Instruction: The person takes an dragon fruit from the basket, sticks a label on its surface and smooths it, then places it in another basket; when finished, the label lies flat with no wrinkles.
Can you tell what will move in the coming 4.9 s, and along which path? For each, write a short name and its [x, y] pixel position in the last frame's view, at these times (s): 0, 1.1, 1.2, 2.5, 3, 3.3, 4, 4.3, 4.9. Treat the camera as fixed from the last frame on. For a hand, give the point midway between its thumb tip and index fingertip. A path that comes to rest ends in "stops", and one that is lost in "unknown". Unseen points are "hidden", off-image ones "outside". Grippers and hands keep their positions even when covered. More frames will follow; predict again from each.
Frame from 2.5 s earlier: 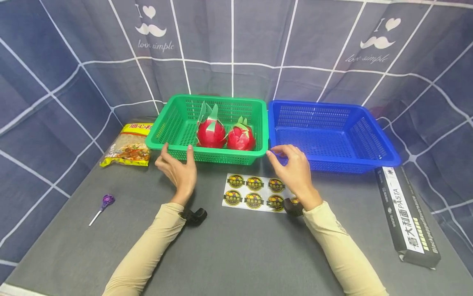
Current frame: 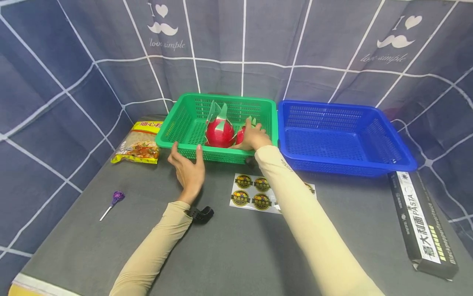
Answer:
red dragon fruit with green leaves: [245, 137] [244, 137] [244, 137] [243, 136] [245, 135] [246, 133] [249, 134] [250, 155] [256, 211]
right hand: [237, 132] [237, 134] [236, 135] [239, 127] [242, 122] [249, 120] [255, 126] [254, 147] [259, 210]

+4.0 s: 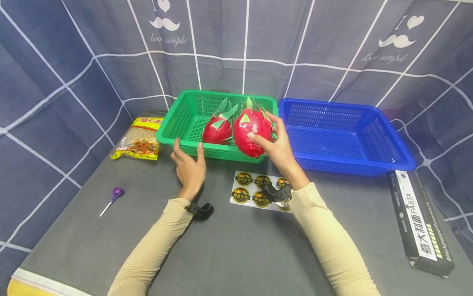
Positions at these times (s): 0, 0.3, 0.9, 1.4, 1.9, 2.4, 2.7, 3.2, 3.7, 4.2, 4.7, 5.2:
red dragon fruit with green leaves: [252, 132] [253, 152] [257, 208] [264, 237] [266, 246] [263, 251] stops
left hand: [185, 141] [185, 141] [185, 141] [186, 142] [186, 142] [186, 142] [186, 142] [184, 142] [194, 148] [242, 172] [252, 188] [252, 191]
right hand: [257, 123] [256, 145] [260, 207] [268, 239] [268, 248] [261, 251] [265, 246] [289, 228] [299, 220] [297, 202] [292, 180] [290, 178]

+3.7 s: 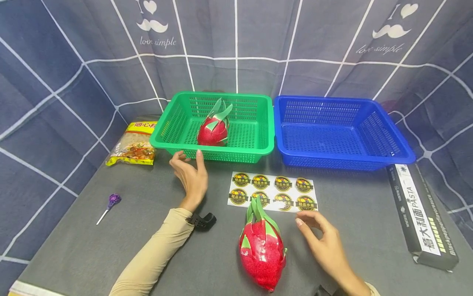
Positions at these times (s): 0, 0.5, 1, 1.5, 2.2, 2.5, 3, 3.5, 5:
round black and gold sticker label: [282, 183] [282, 183] [282, 183] [282, 183] [282, 183] [282, 184] [282, 184] [281, 188] [276, 199]
left hand: [188, 151] [238, 173] [249, 189] [249, 191] unknown
right hand: [297, 220] [294, 201] [289, 180] [287, 177] [285, 182] [284, 182] [286, 182] [283, 185] [273, 198]

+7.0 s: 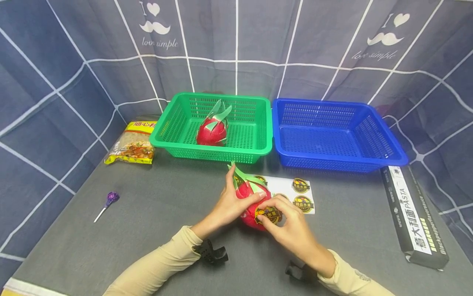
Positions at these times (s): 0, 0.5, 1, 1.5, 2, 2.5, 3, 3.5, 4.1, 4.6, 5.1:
red dragon fruit with green leaves: [254, 204] [255, 203] [257, 198] [258, 195] [258, 196] [257, 197] [257, 197] [256, 198] [256, 198] [256, 200] [260, 207]
right hand: [257, 216] [258, 213] [260, 203] [262, 200] [260, 200] [261, 200] [263, 197] [265, 195] [269, 192] [269, 192] [266, 197]

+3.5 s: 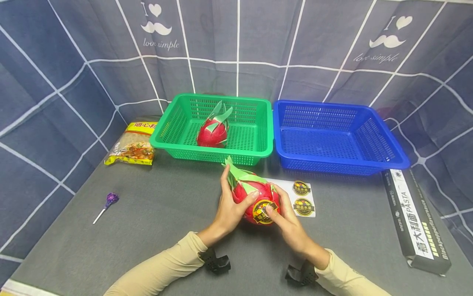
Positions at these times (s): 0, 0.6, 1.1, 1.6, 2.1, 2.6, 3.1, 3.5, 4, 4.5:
red dragon fruit with green leaves: [256, 200] [256, 201] [257, 202] [260, 209] [262, 213] [264, 219] [264, 219] [267, 212] [278, 203] [306, 173]
round black and gold sticker label: [264, 212] [263, 211] [264, 213] [268, 227] [269, 234] [269, 242] [269, 241] [272, 235] [285, 225] [308, 195]
left hand: [240, 179] [240, 179] [241, 180] [251, 186] [255, 190] [263, 199] [263, 199] [263, 195] [263, 192] [270, 171]
right hand: [266, 197] [270, 194] [269, 195] [267, 199] [264, 205] [262, 215] [261, 213] [266, 206] [280, 194] [313, 166]

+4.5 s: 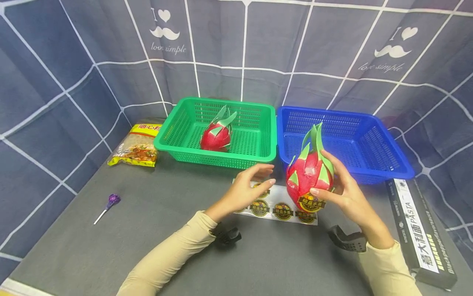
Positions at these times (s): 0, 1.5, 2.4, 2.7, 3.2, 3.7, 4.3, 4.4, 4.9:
red dragon fruit with green leaves: [309, 179] [304, 142] [302, 147] stops
round black and gold sticker label: [311, 201] [301, 151] [299, 149] [300, 151] [298, 151] [303, 147] stops
left hand: [273, 176] [294, 157] [294, 157] [294, 157] [293, 164] [277, 179] [201, 155] [191, 152] [181, 146]
right hand: [316, 172] [301, 131] [302, 132] [303, 132] [298, 134] [291, 135] [266, 158] [261, 161] [238, 172]

